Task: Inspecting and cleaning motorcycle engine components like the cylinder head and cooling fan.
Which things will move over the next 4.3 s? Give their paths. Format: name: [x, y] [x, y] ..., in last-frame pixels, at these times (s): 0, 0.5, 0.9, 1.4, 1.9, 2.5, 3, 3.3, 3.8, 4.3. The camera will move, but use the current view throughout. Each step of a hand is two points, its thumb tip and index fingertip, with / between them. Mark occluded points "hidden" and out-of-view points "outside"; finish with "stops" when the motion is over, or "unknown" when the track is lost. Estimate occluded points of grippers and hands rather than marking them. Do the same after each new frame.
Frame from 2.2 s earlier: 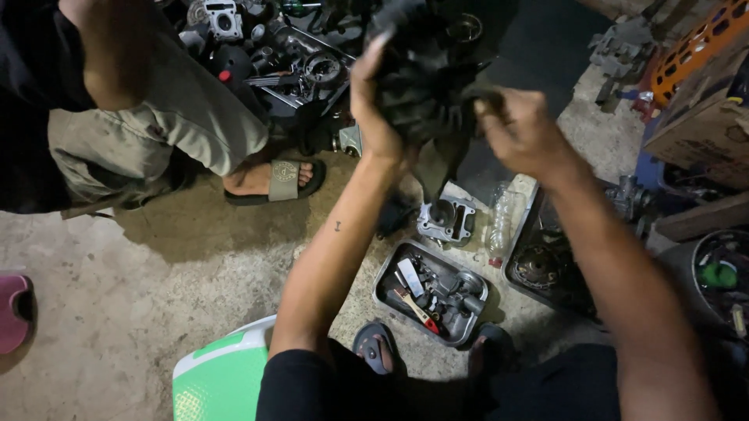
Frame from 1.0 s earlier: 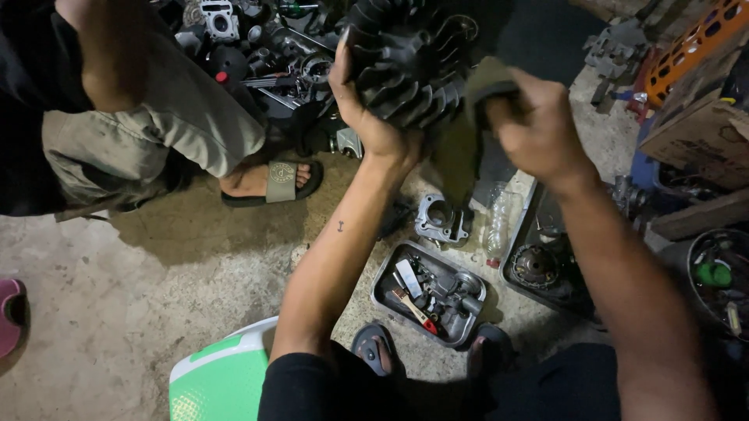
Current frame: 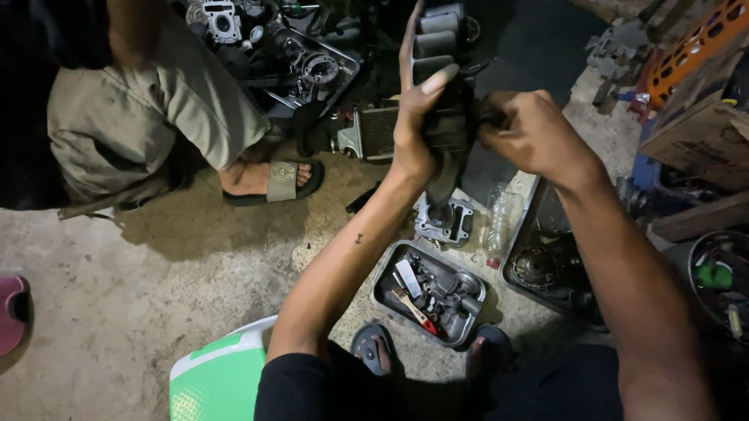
black plastic cooling fan: [440, 72] [439, 76] [434, 73] [446, 80] [439, 73] [410, 61] [419, 69] [428, 73] [422, 67] [412, 62]
olive green cleaning rag: [461, 140] [468, 139] [465, 140] [465, 142] [460, 142] [485, 104] [458, 123] [457, 132] [457, 111] [486, 110]
left hand: [442, 83]/[421, 5] [432, 77]/[424, 12] [410, 81]/[440, 56] [447, 84]/[438, 8] [427, 71]/[435, 15] [349, 46]/[382, 24] [387, 71]/[415, 40] [425, 83]/[405, 11] [401, 80]/[418, 40] [345, 56]/[372, 26]
right hand: [480, 138]/[483, 134] [488, 138]/[474, 128] [489, 135]/[474, 134] [485, 146]/[479, 140] [480, 137]/[469, 133] [517, 94]/[498, 87] [477, 134]/[466, 110] [464, 142]/[464, 108] [465, 128]/[460, 109] [501, 108]/[506, 87]

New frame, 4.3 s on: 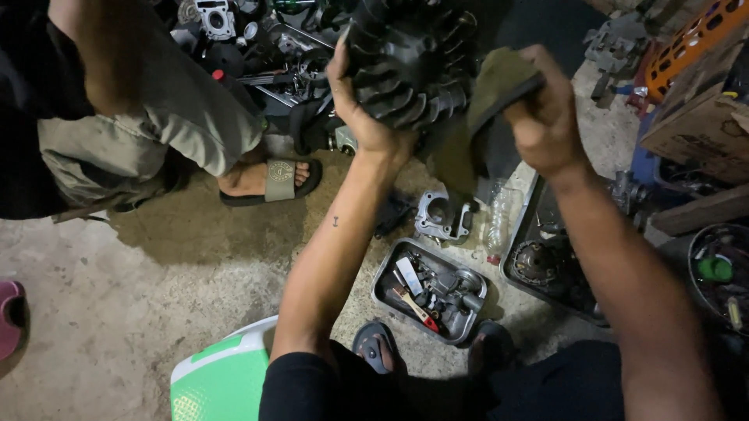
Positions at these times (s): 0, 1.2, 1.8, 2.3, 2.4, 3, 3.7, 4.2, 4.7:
black plastic cooling fan: [407, 61] [421, 69] [420, 69] [417, 65] [416, 65] [410, 66] [407, 63] [417, 65] [394, 60]
olive green cleaning rag: [482, 108] [467, 111] [463, 112] [460, 110] [464, 105] [468, 97] [460, 113] [465, 115] [480, 107]
left hand: [339, 55]/[366, 24] [391, 72]/[418, 50] [389, 72]/[415, 46] [379, 66]/[406, 34] [380, 65]/[407, 35] [380, 59]/[405, 24] [382, 60]/[400, 25] [385, 75]/[411, 40] [332, 56]/[361, 24]
right hand: [497, 106]/[502, 85] [467, 123]/[464, 83] [458, 125]/[461, 83] [453, 121]/[459, 65] [455, 117]/[459, 67] [460, 114]/[467, 71] [458, 118]/[456, 114] [471, 111]/[460, 109] [505, 90]/[495, 84]

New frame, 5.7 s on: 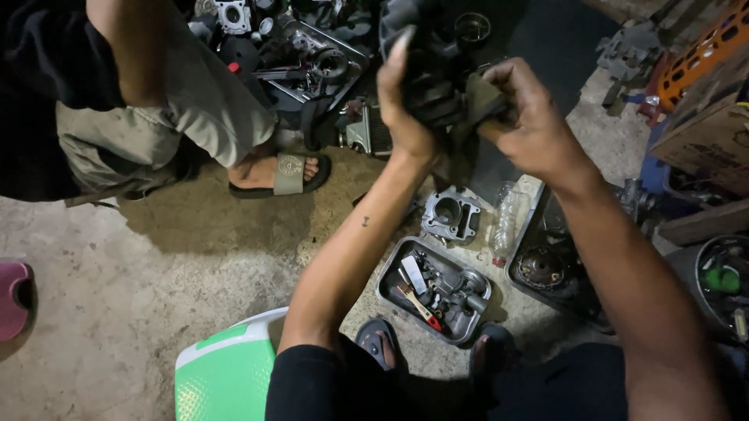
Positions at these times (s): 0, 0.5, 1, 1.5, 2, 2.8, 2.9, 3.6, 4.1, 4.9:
black plastic cooling fan: [424, 63] [428, 71] [430, 68] [425, 70] [434, 78] [442, 81] [444, 79] stops
olive green cleaning rag: [475, 108] [486, 99] [483, 98] [471, 113] [468, 133] stops
left hand: [394, 61]/[424, 34] [421, 65]/[389, 16] [425, 65]/[382, 16] [415, 67]/[386, 21] [422, 70]/[399, 28] [440, 71]/[412, 26] [445, 73]/[414, 23] [435, 66]/[413, 18] stops
right hand: [485, 128]/[479, 92] [471, 118]/[476, 78] [470, 109]/[469, 83] [467, 122]/[459, 101] [472, 134]/[461, 116] [476, 138]/[472, 118] [478, 138]/[475, 112] [474, 128]/[471, 117] [477, 130]/[467, 110] [482, 135]/[473, 118]

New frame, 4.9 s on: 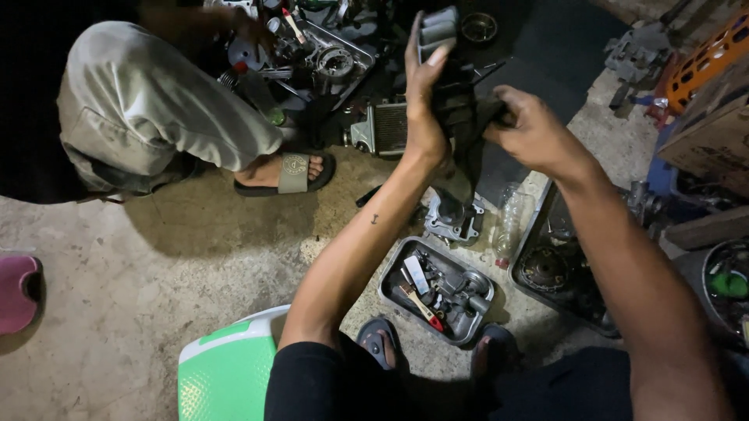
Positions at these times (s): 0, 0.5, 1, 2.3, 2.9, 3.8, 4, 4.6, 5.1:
black plastic cooling fan: [447, 72] [454, 73] [449, 68] [428, 64] [431, 67] [431, 61] [437, 56] [438, 60] [441, 62]
olive green cleaning rag: [475, 131] [476, 133] [476, 131] [486, 114] [481, 113] [480, 109] [483, 107] [477, 115] [477, 119]
left hand: [439, 66]/[421, 17] [454, 70]/[430, 11] [441, 60]/[422, 6] [375, 52]/[404, 24] [399, 58]/[427, 33] [441, 54]/[392, 0] [446, 56]/outside [450, 66]/outside [453, 67]/outside
right hand: [485, 133]/[476, 116] [485, 135]/[481, 109] [481, 126]/[476, 120] [511, 119]/[500, 102] [476, 126]/[478, 92] [464, 121]/[468, 91] [471, 115]/[478, 83] [473, 124]/[469, 94] [472, 121]/[474, 105]

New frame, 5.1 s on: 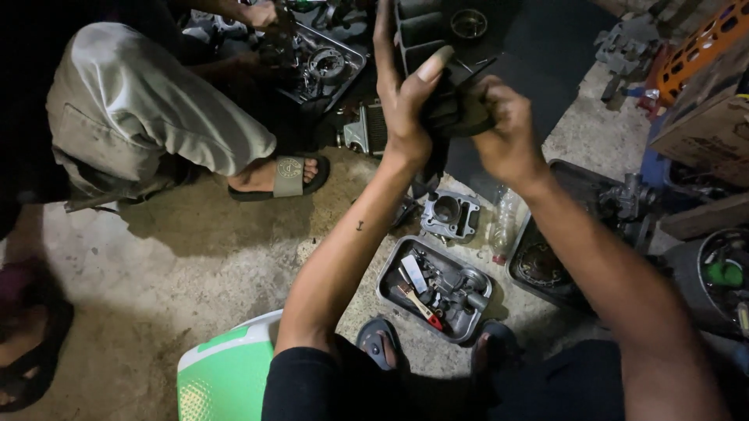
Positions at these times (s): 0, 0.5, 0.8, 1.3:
black plastic cooling fan: [427, 61] [409, 61] [423, 67] [448, 64]
left hand: [439, 65]/outside [391, 53]/[382, 7] [421, 56]/[421, 15] [457, 75]/[404, 5]
right hand: [461, 119]/[463, 103] [469, 120]/[467, 87] [468, 125]/[465, 93] [469, 119]/[462, 95]

